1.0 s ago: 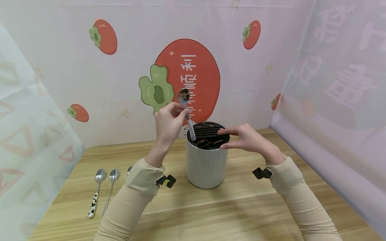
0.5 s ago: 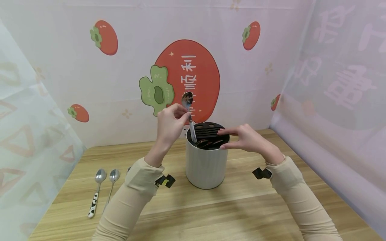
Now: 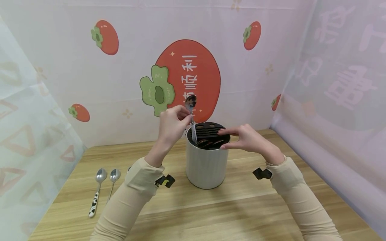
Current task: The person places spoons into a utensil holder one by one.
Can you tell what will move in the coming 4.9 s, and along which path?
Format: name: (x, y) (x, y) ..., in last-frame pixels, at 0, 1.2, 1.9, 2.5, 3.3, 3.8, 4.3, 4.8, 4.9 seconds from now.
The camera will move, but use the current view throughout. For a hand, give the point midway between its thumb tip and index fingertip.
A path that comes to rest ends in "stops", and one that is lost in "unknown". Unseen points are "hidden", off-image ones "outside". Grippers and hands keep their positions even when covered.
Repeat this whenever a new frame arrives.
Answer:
metal spoon with pale wide handle: (192, 120) (195, 126) (195, 128) (218, 138) stops
left hand: (191, 115) (193, 124) (195, 128) (189, 128) (173, 137) (162, 145) (153, 152) (145, 161) (143, 162)

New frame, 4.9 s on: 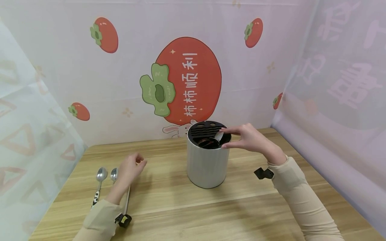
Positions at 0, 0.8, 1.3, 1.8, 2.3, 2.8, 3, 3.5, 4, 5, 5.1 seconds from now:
long plain metal spoon: (128, 191) (128, 191) (128, 191) (129, 189) (130, 189) (130, 189) (130, 188) (131, 188) (132, 188) (133, 186) (134, 185)
left hand: (143, 161) (133, 175) (129, 182) (129, 184) (130, 185) (130, 185) (130, 186) (131, 186) (132, 186) (133, 182) (133, 181)

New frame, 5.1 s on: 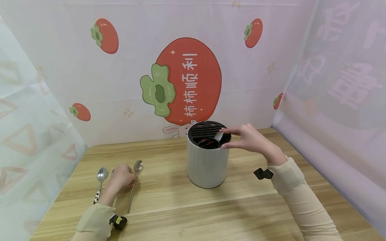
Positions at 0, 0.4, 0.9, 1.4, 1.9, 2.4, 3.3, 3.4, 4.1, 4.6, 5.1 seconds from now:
long plain metal spoon: (134, 185) (135, 183) (138, 179) (145, 174) (151, 166) (157, 158) (166, 147) (168, 146) (173, 138) (177, 130) (177, 122)
left hand: (134, 181) (136, 178) (140, 173) (146, 167) (151, 161) (156, 155) (165, 143) (167, 142) (172, 134) (175, 126) (175, 119)

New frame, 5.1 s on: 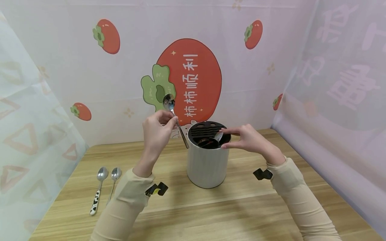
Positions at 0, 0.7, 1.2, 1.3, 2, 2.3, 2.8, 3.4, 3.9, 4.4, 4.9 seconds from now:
long plain metal spoon: (177, 122) (180, 113) (186, 115) (187, 115) (187, 118) (189, 120) (191, 124) (192, 129) (212, 138) stops
left hand: (176, 119) (179, 110) (185, 111) (185, 112) (185, 114) (187, 116) (189, 120) (191, 127) (186, 129) (170, 136) (155, 146)

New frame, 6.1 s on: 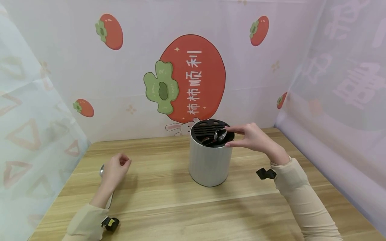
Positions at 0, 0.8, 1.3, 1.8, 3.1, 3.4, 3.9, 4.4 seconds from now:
slim plain metal spoon: (110, 201) (114, 187) stops
left hand: (128, 162) (118, 172) (115, 177) (115, 180) (114, 182) stops

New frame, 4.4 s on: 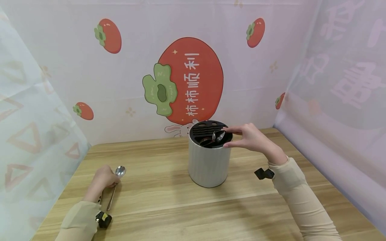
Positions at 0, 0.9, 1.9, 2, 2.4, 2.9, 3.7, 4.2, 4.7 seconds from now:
slim plain metal spoon: (115, 187) (118, 184) (126, 175) (127, 173) (132, 168) (140, 162) (152, 152) (163, 146) (167, 139)
left hand: (114, 185) (118, 181) (125, 170) (127, 168) (131, 164) (139, 157) (151, 147) (162, 141) (166, 133)

